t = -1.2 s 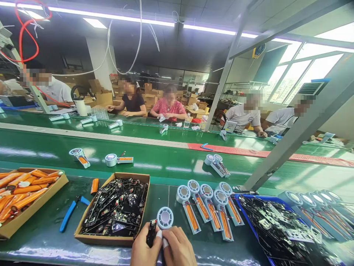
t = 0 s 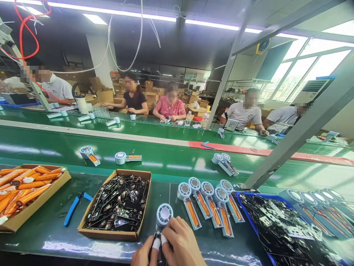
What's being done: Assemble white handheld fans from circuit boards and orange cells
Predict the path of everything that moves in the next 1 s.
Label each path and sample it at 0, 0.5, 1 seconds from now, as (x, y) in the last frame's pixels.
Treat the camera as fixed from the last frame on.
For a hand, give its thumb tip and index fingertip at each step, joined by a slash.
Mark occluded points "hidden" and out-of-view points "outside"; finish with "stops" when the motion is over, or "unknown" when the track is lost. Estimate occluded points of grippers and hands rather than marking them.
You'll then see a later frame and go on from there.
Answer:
right hand: (168, 239)/(168, 243) (172, 236)/(165, 234) (173, 231)/(165, 225)

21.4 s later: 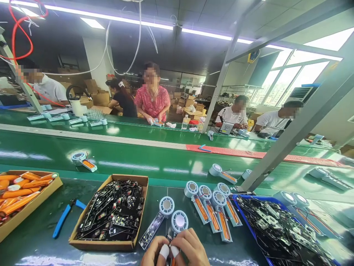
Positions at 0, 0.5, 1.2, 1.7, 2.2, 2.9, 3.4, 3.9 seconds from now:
black circuit board: (169, 239) (167, 244) (164, 247) (167, 242) (167, 242) (167, 241) (166, 244) hidden
right hand: (176, 246)/(171, 246) (180, 241)/(172, 243) (181, 240)/(175, 243) (182, 242)/(176, 244) (181, 240)/(176, 243) (182, 242)/(175, 234) (182, 245)/(178, 246) (176, 236)/(174, 234)

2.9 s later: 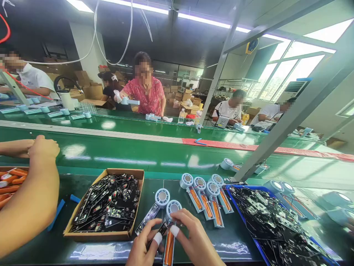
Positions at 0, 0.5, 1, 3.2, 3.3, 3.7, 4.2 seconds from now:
black circuit board: (163, 228) (162, 231) hidden (177, 232) (177, 233) (179, 239) (184, 228)
left hand: (160, 232)/(162, 222) (154, 243)/(163, 223) unknown
right hand: (177, 229)/(170, 222) (177, 232)/(173, 233) (171, 223)/(169, 222) unknown

